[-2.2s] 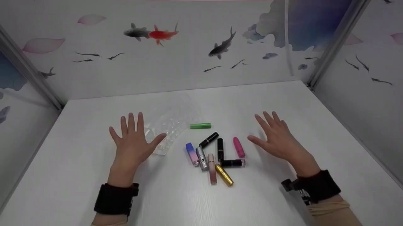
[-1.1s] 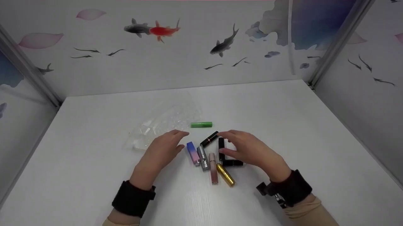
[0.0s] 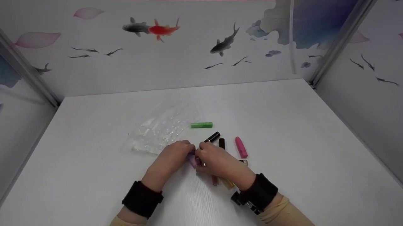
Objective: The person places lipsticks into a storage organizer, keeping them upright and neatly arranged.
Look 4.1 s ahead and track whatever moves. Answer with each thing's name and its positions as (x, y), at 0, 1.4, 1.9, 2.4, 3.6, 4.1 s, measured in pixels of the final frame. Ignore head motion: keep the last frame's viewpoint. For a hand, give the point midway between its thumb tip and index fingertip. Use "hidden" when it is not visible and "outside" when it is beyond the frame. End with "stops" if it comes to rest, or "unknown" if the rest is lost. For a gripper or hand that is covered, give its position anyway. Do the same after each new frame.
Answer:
blue-pink gradient lipstick: (191, 158) (175, 133) (163, 141) (162, 143) stops
left hand: (194, 154) (185, 131) (170, 138) (166, 140) (166, 142) (168, 137)
right hand: (202, 165) (187, 133) (175, 140) (173, 146) (174, 150) (184, 142)

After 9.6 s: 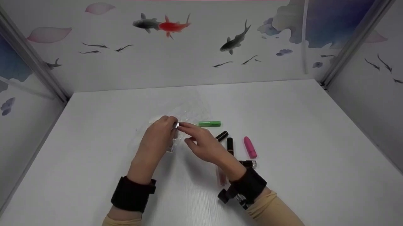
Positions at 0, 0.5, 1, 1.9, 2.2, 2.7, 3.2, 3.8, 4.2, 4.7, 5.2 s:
nude pink lip gloss: (222, 173) (222, 173) (222, 173) (222, 173) (222, 173) (222, 173) (222, 173) (222, 173) (224, 170) (217, 164) (211, 160)
left hand: (180, 127) (179, 127) (178, 127) (176, 129) (177, 130) (178, 129) (199, 140) (223, 170) (226, 180) (218, 174) (206, 164)
right hand: (185, 134) (185, 135) (184, 136) (184, 138) (183, 138) (193, 138) (214, 142) (224, 155) (223, 158) (220, 158) (217, 157)

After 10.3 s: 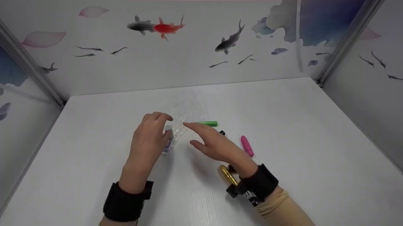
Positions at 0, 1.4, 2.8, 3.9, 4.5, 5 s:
gold lipstick: (229, 176) (228, 177) (215, 139) (177, 120) (177, 123) (178, 124)
left hand: (174, 127) (223, 166) (218, 134) (183, 119) (181, 122) (180, 123)
right hand: (191, 134) (235, 175) (216, 142) (189, 127) (187, 130) (186, 132)

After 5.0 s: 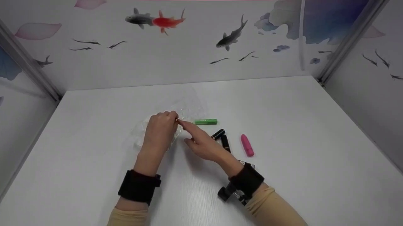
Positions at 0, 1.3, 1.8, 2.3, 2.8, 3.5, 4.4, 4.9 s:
black lipstick with clear end: (241, 165) (241, 165) (241, 165) (241, 165) (241, 165) (240, 165) (231, 136) (221, 127)
left hand: (179, 121) (179, 121) (200, 125) (223, 142) (230, 158) (235, 160) (232, 135) (223, 123)
right hand: (185, 130) (193, 124) (211, 125) (235, 138) (246, 161) (252, 168) (237, 143) (223, 133)

